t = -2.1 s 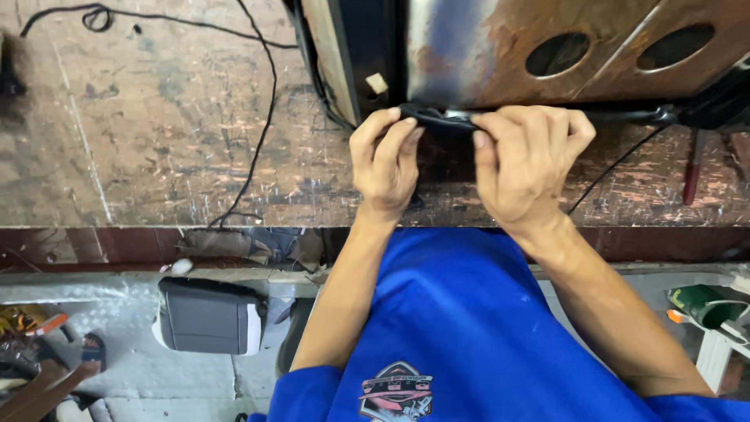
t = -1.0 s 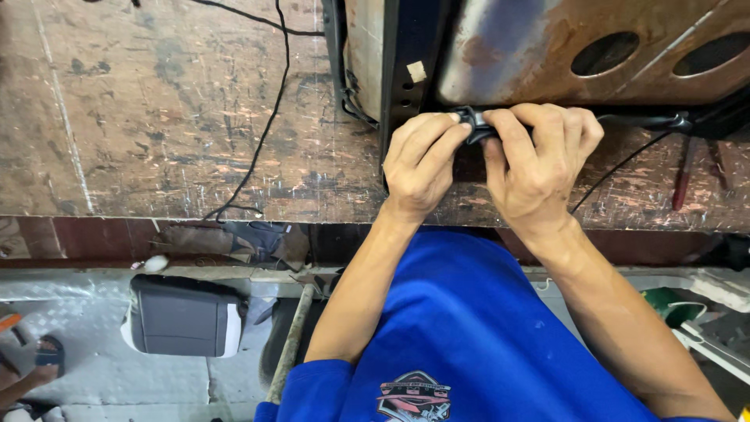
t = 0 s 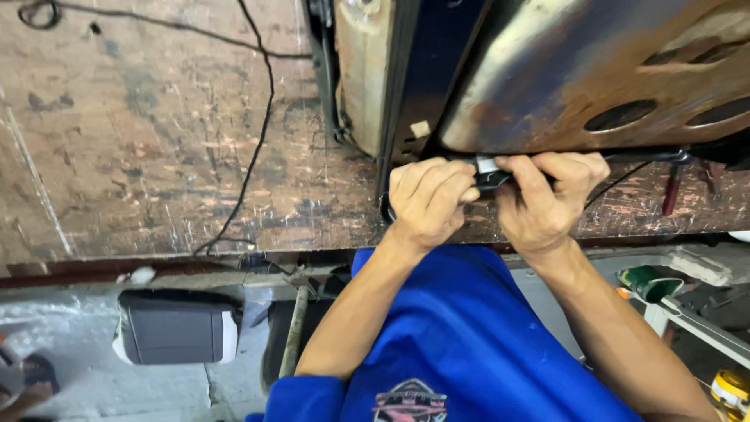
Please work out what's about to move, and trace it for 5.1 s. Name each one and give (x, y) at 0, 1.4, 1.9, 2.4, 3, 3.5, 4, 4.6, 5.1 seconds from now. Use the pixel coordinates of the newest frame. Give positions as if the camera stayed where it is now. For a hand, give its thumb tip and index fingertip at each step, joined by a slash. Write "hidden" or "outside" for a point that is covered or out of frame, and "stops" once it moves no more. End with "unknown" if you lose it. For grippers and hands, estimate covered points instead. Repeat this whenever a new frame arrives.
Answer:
black vinyl seat cover flap: (560, 161) (563, 157) (548, 157) (549, 154) (549, 149) (546, 146) (538, 139) (530, 148) (520, 153)
left hand: (480, 178)/(470, 171) (474, 165)/(479, 155) (473, 158)/(468, 142) (472, 157)/(462, 135) (467, 147)/(461, 134) (454, 143)/(477, 137) (446, 133)/(461, 123) (471, 151)/(480, 130) (475, 155)/(471, 139)
right hand: (515, 171)/(505, 158) (493, 159)/(512, 154) (522, 158)/(543, 157) (526, 165)/(558, 149) (552, 143)/(572, 146) (544, 138)/(571, 140) (543, 157)/(560, 140) (524, 161)/(549, 144) (515, 164)/(526, 142)

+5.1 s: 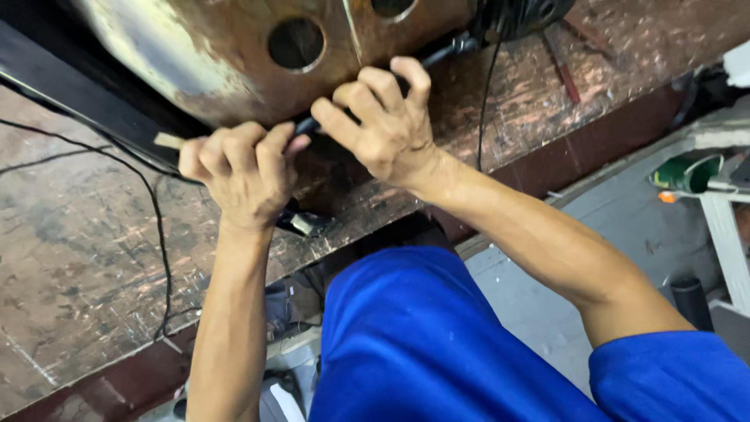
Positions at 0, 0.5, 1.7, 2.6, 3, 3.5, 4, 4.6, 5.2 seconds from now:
red-handled hog ring pliers: (567, 47) hidden (533, 197) (399, 187) (422, 209) (397, 245) (401, 231) (389, 255) (380, 265)
black vinyl seat cover flap: (334, 115) (356, 101) (364, 97) (365, 96) (368, 99) (361, 94) (362, 94) (361, 95) (367, 96)
small metal hog ring: hidden hidden hidden hidden (337, 152) (300, 142) (279, 129) hidden hidden
left hand: (302, 137)/(285, 125) (307, 136)/(285, 131) (306, 133)/(287, 129) (312, 141)/(291, 131) (311, 141)/(290, 130) (297, 143)/(279, 130) (296, 147)/(280, 133) (292, 156)/(281, 137) (289, 165)/(281, 139)

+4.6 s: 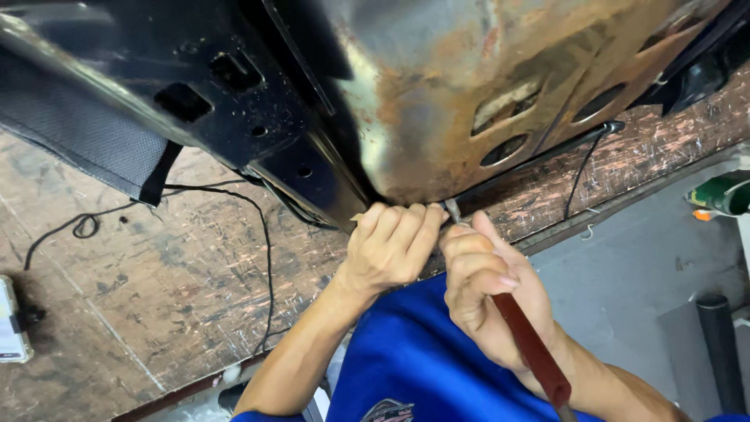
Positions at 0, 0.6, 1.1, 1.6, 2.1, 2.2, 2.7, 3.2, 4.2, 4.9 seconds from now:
red-handled hog ring pliers: (498, 299) (491, 308) (500, 289) (627, 271) outside outside outside outside (630, 230) (600, 221)
left hand: (437, 216)/(434, 202) (430, 222)/(431, 202) (432, 210)/(430, 197) (470, 226)/(473, 224) (718, 49)/(735, 36) (724, 25)/(735, 13) outside outside (587, 219)/(568, 181) (460, 196)/(473, 170)
right hand: (479, 209)/(491, 241) (476, 203)/(499, 252) (491, 232)/(426, 256) (650, 240)/(600, 242) outside outside outside outside (626, 252)/(576, 251) (587, 231)/(569, 211)

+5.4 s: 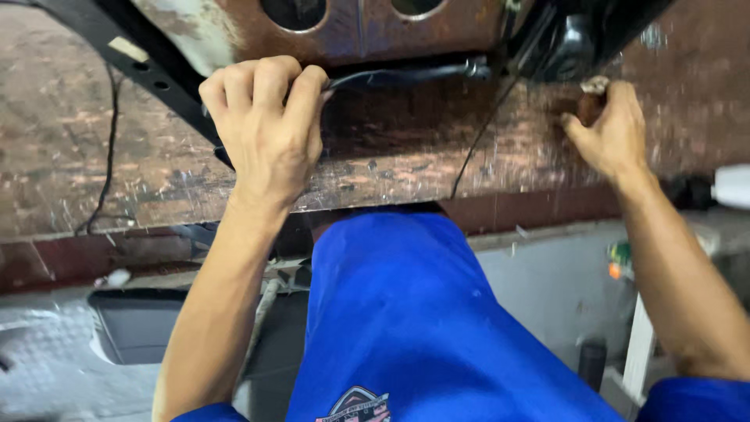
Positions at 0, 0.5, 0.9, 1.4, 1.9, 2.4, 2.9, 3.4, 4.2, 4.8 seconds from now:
red-handled hog ring pliers: (592, 108) (579, 99) (579, 99) (579, 99) (579, 99) (579, 99) (579, 99) (579, 99) (639, 213) (371, 212)
black vinyl seat cover flap: (357, 80) (355, 76) (345, 79) (345, 82) (349, 87) (345, 87) (344, 87) (358, 80) stops
right hand: (560, 113)/(595, 82) (471, 113)/(478, 98) (354, 80)/(359, 69) (352, 77)/(365, 77) (359, 100)/(366, 80) (370, 106)/(369, 83) (360, 90)/(360, 72) (636, 65)/(679, 35) (627, 170)/(618, 161) (385, 163)/(332, 160)

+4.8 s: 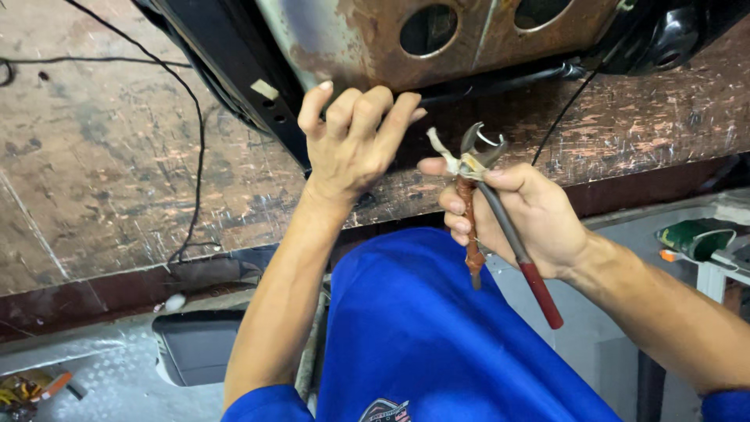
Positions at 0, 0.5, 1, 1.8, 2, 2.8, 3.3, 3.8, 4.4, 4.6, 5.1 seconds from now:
red-handled hog ring pliers: (490, 217) (494, 208) (464, 200) (473, 180) (465, 187) (463, 185) (457, 186) (452, 192) (487, 191) (498, 188) (642, 229)
black vinyl seat cover flap: (451, 91) (455, 91) (453, 92) (459, 96) (454, 95) (435, 94) stops
small metal hog ring: (486, 140) (509, 125) (457, 128) (434, 110) (431, 107) (433, 105) (426, 105) (417, 107) (428, 104) (427, 95) (427, 95)
left hand: (412, 108)/(410, 94) (413, 109)/(411, 97) (414, 108)/(412, 96) (411, 107)/(412, 94) (410, 107)/(414, 95) (500, 321)/(486, 256) (521, 223)/(534, 269) (547, 216)/(532, 271) (543, 212)/(590, 229) (537, 233)/(563, 233) (458, 196)/(458, 188)
right hand: (486, 168)/(425, 170) (490, 157)/(444, 171) (472, 177)/(446, 179) (441, 144)/(454, 179) (426, 135)/(446, 171) (420, 128)/(457, 162) (417, 123)/(468, 154) (430, 124)/(445, 152) (464, 133)/(504, 172) (482, 158)/(513, 185) (657, 187)/(605, 171)

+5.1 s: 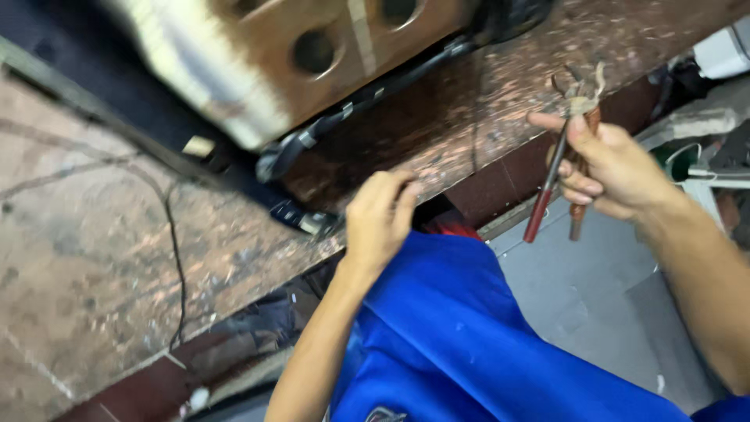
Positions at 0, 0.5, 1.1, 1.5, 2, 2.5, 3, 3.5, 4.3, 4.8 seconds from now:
red-handled hog ring pliers: (571, 152) (653, 109) (664, 60) (637, 55) (656, 24) (588, 88) (449, 167) (426, 193) (437, 205) (554, 127)
small metal hog ring: hidden hidden hidden hidden hidden (493, 131) (345, 169) (368, 166) (384, 181) hidden
left hand: (412, 184)/(410, 177) outside outside outside outside (495, 135)/(482, 143) (351, 179)/(338, 170) (369, 173)/(356, 157) (379, 189)/(360, 161) (348, 180)/(329, 169)
right hand: (578, 117)/(535, 122) (671, 88)/(619, 91) (682, 25)/(624, 44) (654, 27)/(602, 35) outside/(610, 13) (573, 83)/(547, 99) (442, 185)/(445, 188) (419, 213)/(417, 211) (425, 214)/(424, 231) (530, 132)/(523, 137)

